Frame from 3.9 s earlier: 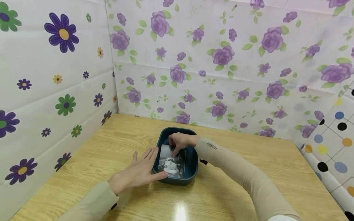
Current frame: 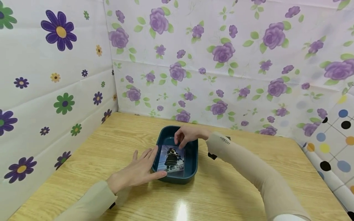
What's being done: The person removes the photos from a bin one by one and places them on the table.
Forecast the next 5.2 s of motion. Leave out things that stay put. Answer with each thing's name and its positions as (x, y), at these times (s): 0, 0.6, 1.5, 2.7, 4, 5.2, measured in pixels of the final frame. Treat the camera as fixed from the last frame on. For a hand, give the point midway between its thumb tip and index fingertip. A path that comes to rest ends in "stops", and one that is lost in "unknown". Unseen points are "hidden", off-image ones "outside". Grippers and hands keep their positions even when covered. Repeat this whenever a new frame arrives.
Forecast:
blue-purple photo of a figure in black: (171, 160) (171, 160) (171, 157) (251, 150) (246, 148) (246, 148)
right hand: (176, 145) (173, 153) (172, 146) (248, 138) (234, 136) (176, 144)

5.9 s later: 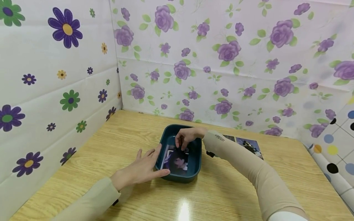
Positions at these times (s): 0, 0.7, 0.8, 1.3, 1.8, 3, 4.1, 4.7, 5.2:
dark purple portrait photo: (176, 160) (177, 159) (176, 159) (176, 159) (175, 158) (236, 136) hidden (276, 155) (274, 154)
right hand: (178, 148) (178, 149) (178, 150) (177, 149) (177, 147) (238, 125) unknown

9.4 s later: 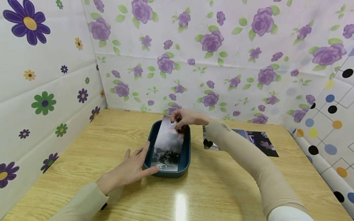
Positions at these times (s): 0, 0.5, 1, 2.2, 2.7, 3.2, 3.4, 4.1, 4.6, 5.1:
dark reddish-brown photo: (170, 134) (209, 126) (251, 136) (290, 146) (285, 147) (286, 148) stops
right hand: (173, 126) (209, 117) (249, 125) (285, 134) (276, 138) unknown

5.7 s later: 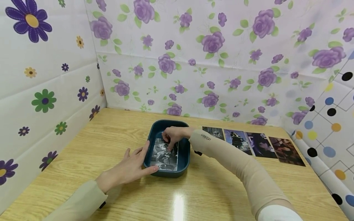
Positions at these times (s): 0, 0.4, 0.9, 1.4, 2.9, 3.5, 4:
black-and-white photo of a group scene: (165, 155) (164, 152) (163, 149) (176, 129) (210, 166) stops
right hand: (166, 145) (165, 143) (164, 141) (178, 122) (205, 155) (178, 130) (168, 141)

